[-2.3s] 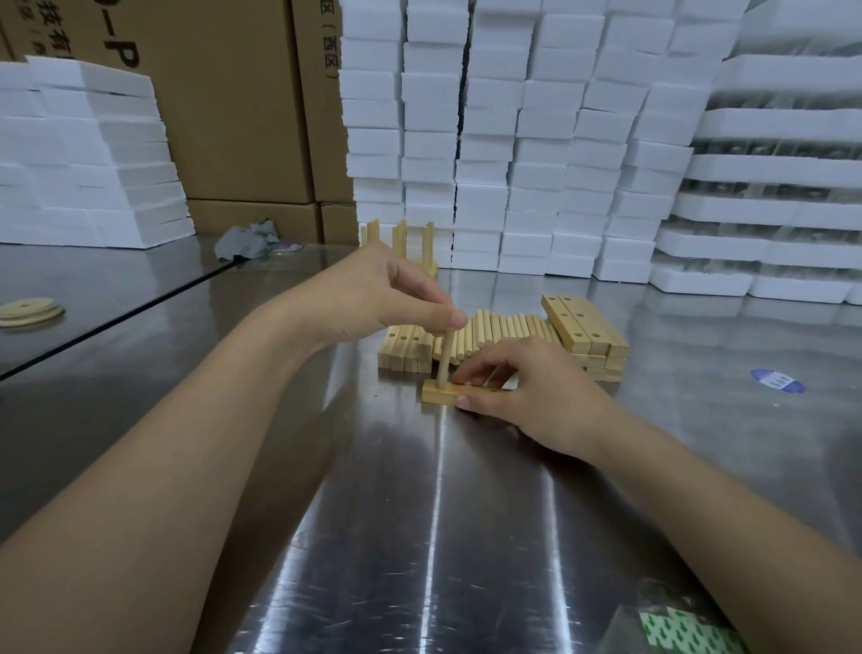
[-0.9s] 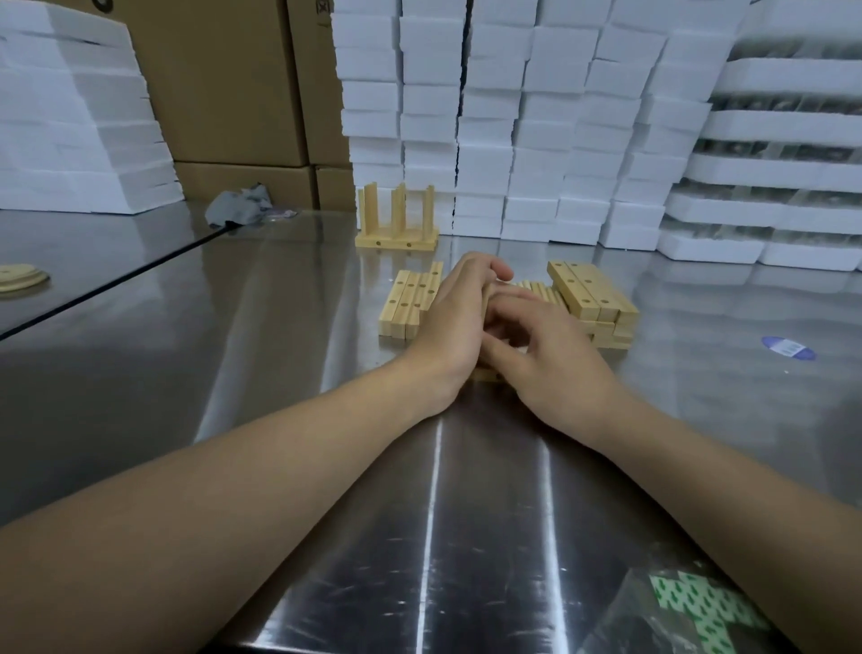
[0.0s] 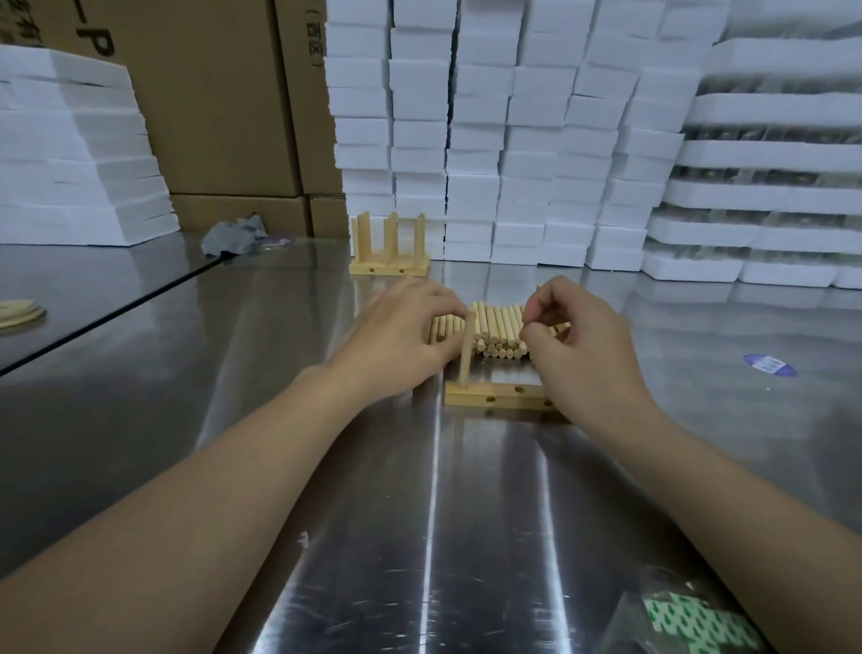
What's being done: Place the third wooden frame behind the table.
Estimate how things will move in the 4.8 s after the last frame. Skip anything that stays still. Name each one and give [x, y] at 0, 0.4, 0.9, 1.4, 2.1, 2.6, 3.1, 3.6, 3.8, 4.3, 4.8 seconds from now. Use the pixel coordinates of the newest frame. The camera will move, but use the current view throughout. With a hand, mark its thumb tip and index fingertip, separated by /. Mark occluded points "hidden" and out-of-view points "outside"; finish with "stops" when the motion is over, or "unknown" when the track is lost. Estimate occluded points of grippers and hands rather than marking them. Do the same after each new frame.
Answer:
wooden base bar with holes: [512, 396] [512, 396] [512, 396] [512, 396] [512, 396] [512, 396] [512, 396] [520, 396] [503, 395] [486, 393] [462, 386]
wooden dowel: hidden hidden [475, 292] [484, 283] [520, 318] [525, 344] [528, 342] [527, 346] [510, 347] [489, 347] [464, 341]
left hand: [465, 333]/[469, 311] [480, 350]/[488, 326] [445, 264]/[454, 257] [432, 259]/[452, 259] [494, 304]/[520, 266] [484, 324]/[531, 297] [487, 330]/[537, 300] [478, 321]/[533, 308] [467, 316]/[512, 308] [463, 304]/[495, 306] [481, 335]/[472, 310]
right hand: [534, 327]/[526, 324] [531, 335]/[519, 332] [530, 330]/[516, 309] [514, 308]/[513, 302] [512, 327]/[521, 332] [517, 356]/[513, 351] [515, 356]/[514, 349] [515, 368]/[521, 364] [499, 372]/[514, 364] [513, 317]/[515, 330] [498, 337]/[494, 317]

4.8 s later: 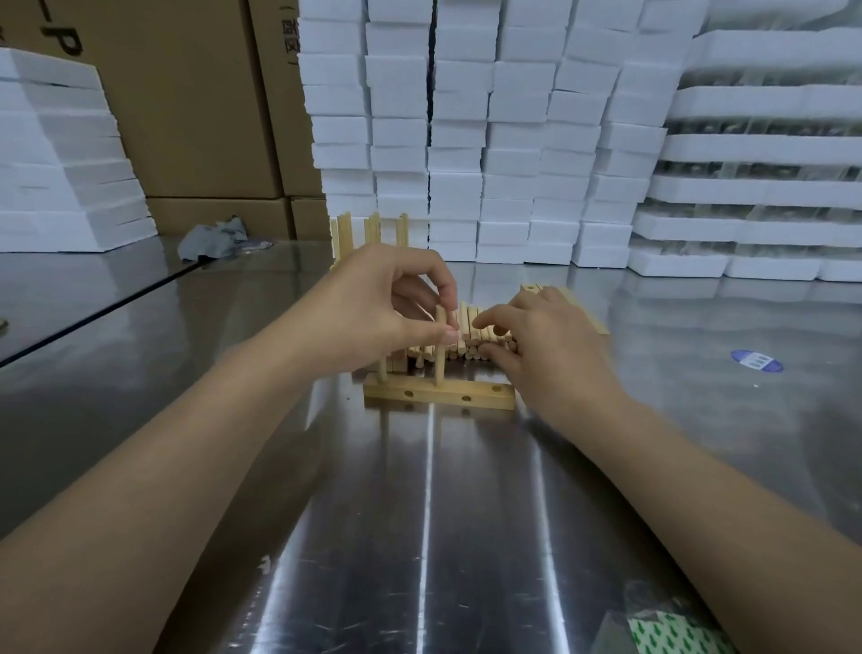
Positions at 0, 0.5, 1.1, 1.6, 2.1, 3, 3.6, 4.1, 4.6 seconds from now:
wooden dowel: hidden hidden [481, 260] [476, 257] [488, 269] [507, 339] [495, 340] stops
left hand: [458, 338]/[448, 312] [457, 335]/[445, 312] [430, 257]/[436, 249] [428, 267]/[434, 250] [449, 288]/[451, 276] [458, 323]/[452, 313] [460, 315]/[492, 286] [456, 315]/[494, 296] [456, 316]/[498, 302]
right hand: [479, 339]/[475, 318] [477, 340]/[477, 339] [532, 261]/[531, 253] [525, 254]/[529, 241] [532, 250]/[528, 256] [490, 308]/[511, 349] [478, 316]/[503, 353] [475, 328]/[503, 358] [470, 330]/[498, 355]

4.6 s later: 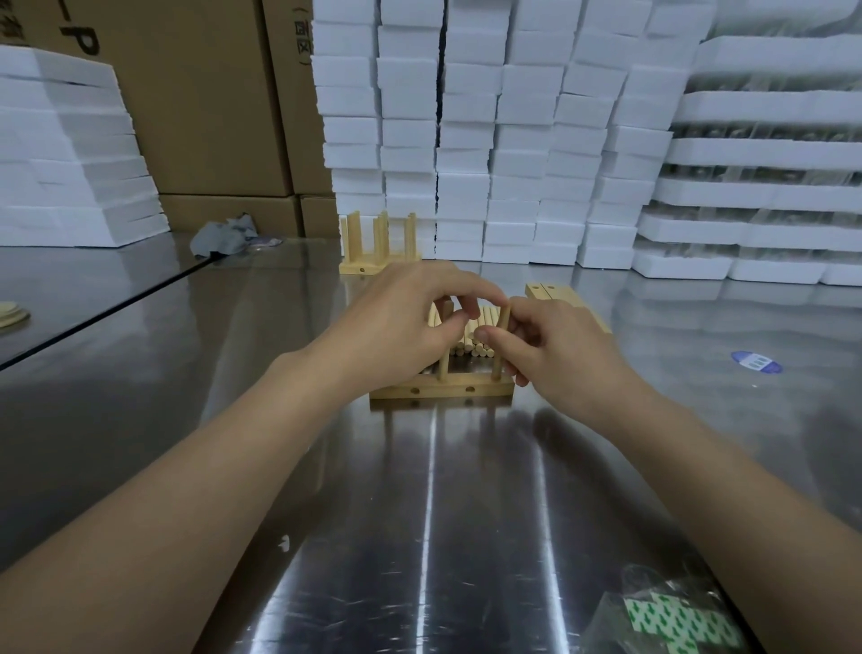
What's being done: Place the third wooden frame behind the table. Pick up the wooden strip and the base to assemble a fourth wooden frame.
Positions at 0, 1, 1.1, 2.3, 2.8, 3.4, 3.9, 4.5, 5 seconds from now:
wooden base bar with holes: [442, 387] [415, 339] [410, 269] [374, 271] stops
wooden dowel: hidden [362, 271] [360, 180] [343, 238] stops
wooden dowel: [444, 342] [437, 290] [443, 219] [376, 243] stops
wooden dowel: [500, 342] [498, 299] [502, 237] [405, 244] stops
wooden base bar with holes: hidden hidden hidden [413, 320] [413, 320] [413, 320] [413, 320] [412, 309] [409, 297]
left hand: [464, 313]/[504, 301] [310, 283]/[331, 278] [309, 288]/[327, 280] [310, 291]/[324, 283] [310, 292]/[324, 282] [312, 290]/[327, 281] [383, 287]/[384, 303] [416, 308]/[384, 335] [396, 288]/[390, 325]
right hand: [477, 327]/[504, 352] [474, 354]/[504, 367] [465, 294]/[475, 300] [407, 275]/[416, 271] [406, 275]/[414, 272] [406, 274]/[413, 269] [463, 231]/[463, 247] [427, 335]/[433, 348] [450, 319]/[457, 335]

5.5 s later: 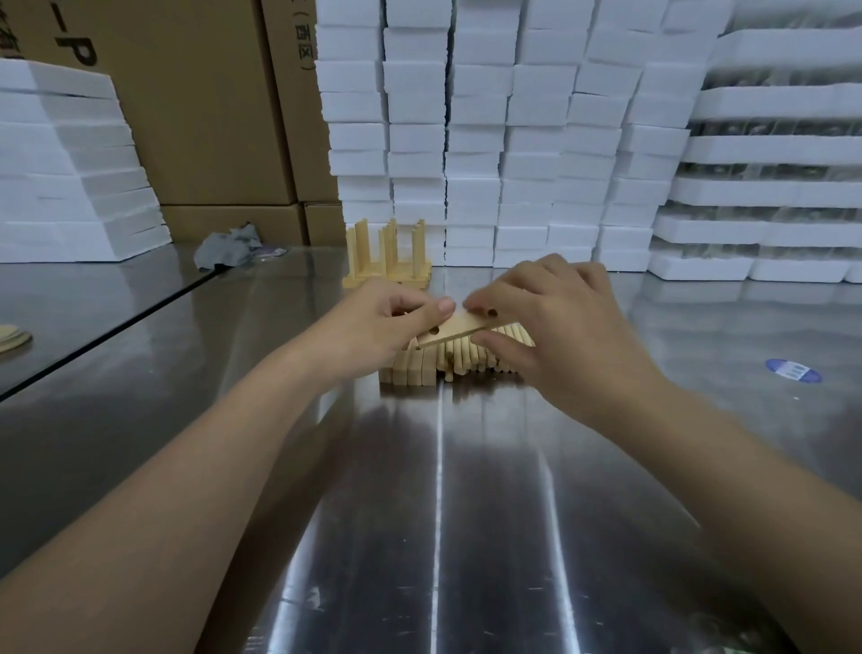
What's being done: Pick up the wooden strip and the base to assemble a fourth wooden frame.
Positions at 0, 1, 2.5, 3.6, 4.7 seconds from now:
wooden base bar with holes: [458, 325] [494, 415] [494, 415] [516, 412] [509, 410]
wooden dowel: hidden hidden [499, 278] [458, 360] [458, 358]
left hand: [453, 300]/[401, 337] [461, 361]/[454, 338] [458, 288]/[456, 270] [463, 421]/[458, 403] [472, 396]/[456, 391]
right hand: [478, 336]/[472, 302] [512, 343]/[504, 354] [540, 286]/[531, 268] [453, 322]/[453, 315] [447, 344]/[458, 340]

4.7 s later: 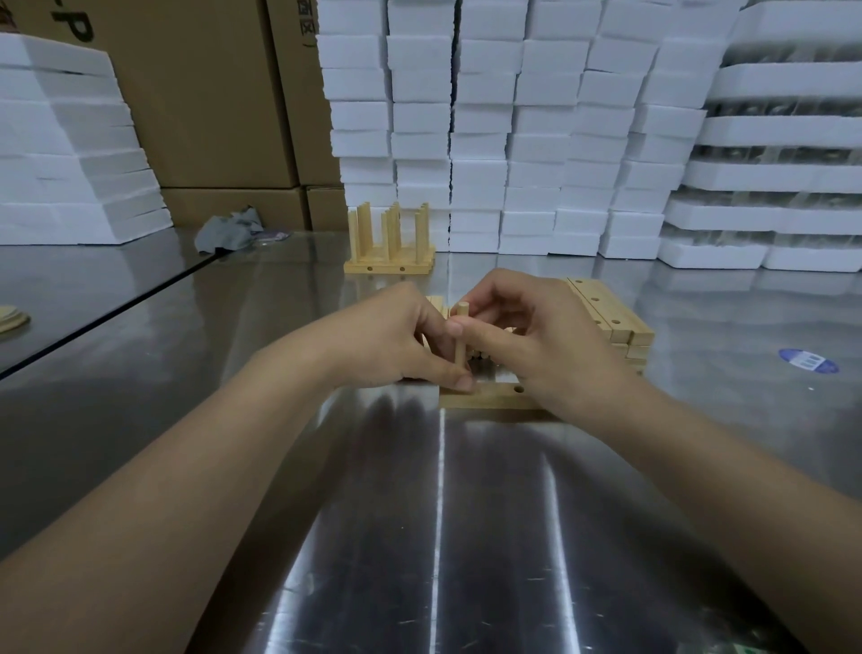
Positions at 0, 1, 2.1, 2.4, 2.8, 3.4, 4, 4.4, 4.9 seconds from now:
wooden dowel: [461, 342] [462, 345] [441, 343] [441, 343] [441, 343] [441, 343] [440, 345] [440, 346] [436, 359]
wooden dowel: hidden hidden hidden [500, 299] [500, 262] [508, 253] [506, 343] stops
left hand: [474, 382]/[458, 377] [474, 387]/[452, 389] [463, 387]/[456, 382] [461, 384]/[446, 381] [481, 273]/[470, 301] [458, 276]/[461, 271] [461, 300]/[460, 314] [462, 300]/[459, 314] [486, 250]/[494, 276]
right hand: [449, 328]/[460, 323] [440, 333]/[473, 332] [489, 350]/[488, 332] [509, 281]/[506, 278] [555, 251]/[534, 239] [529, 232]/[510, 243] [490, 301]/[520, 338] [488, 310]/[512, 341] [474, 357]/[496, 372]

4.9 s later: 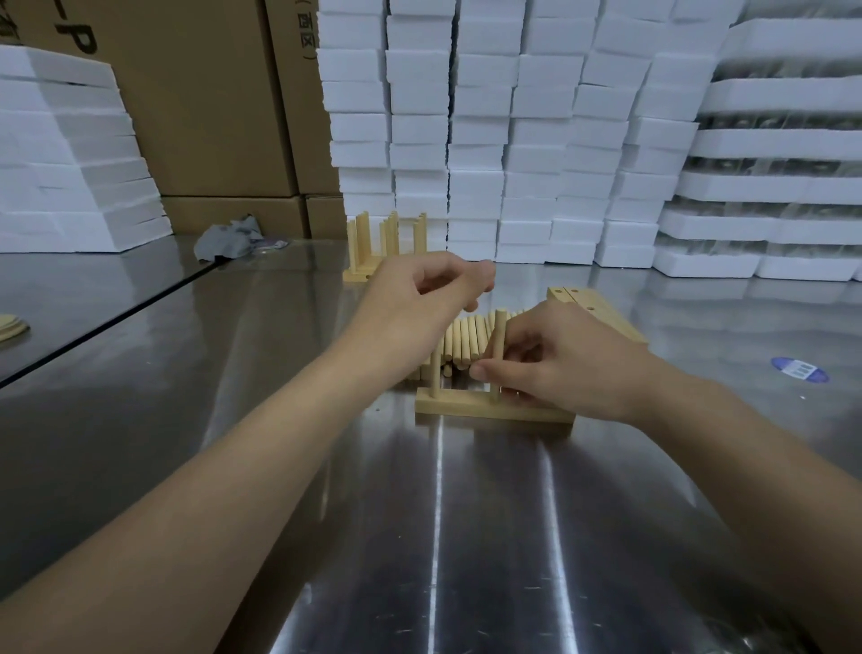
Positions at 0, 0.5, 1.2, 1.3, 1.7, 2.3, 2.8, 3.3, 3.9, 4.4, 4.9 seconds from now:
left hand: [482, 262]/[491, 287] [509, 301]/[494, 313] [512, 311]/[471, 325] [510, 309]/[466, 323] [506, 313]/[465, 323] [510, 309]/[468, 329] [439, 251]/[453, 293] [393, 306]/[402, 309] [400, 313]/[411, 308] [407, 310]/[419, 308] [411, 291]/[423, 287]
right hand: [470, 366]/[492, 382] [474, 377]/[487, 386] [470, 373]/[489, 382] [480, 338]/[495, 356] [485, 335]/[502, 355] [479, 362]/[491, 362] [473, 401]/[487, 392] [552, 338]/[545, 309] [530, 358]/[527, 344] [525, 346]/[530, 338] [559, 280]/[554, 273]

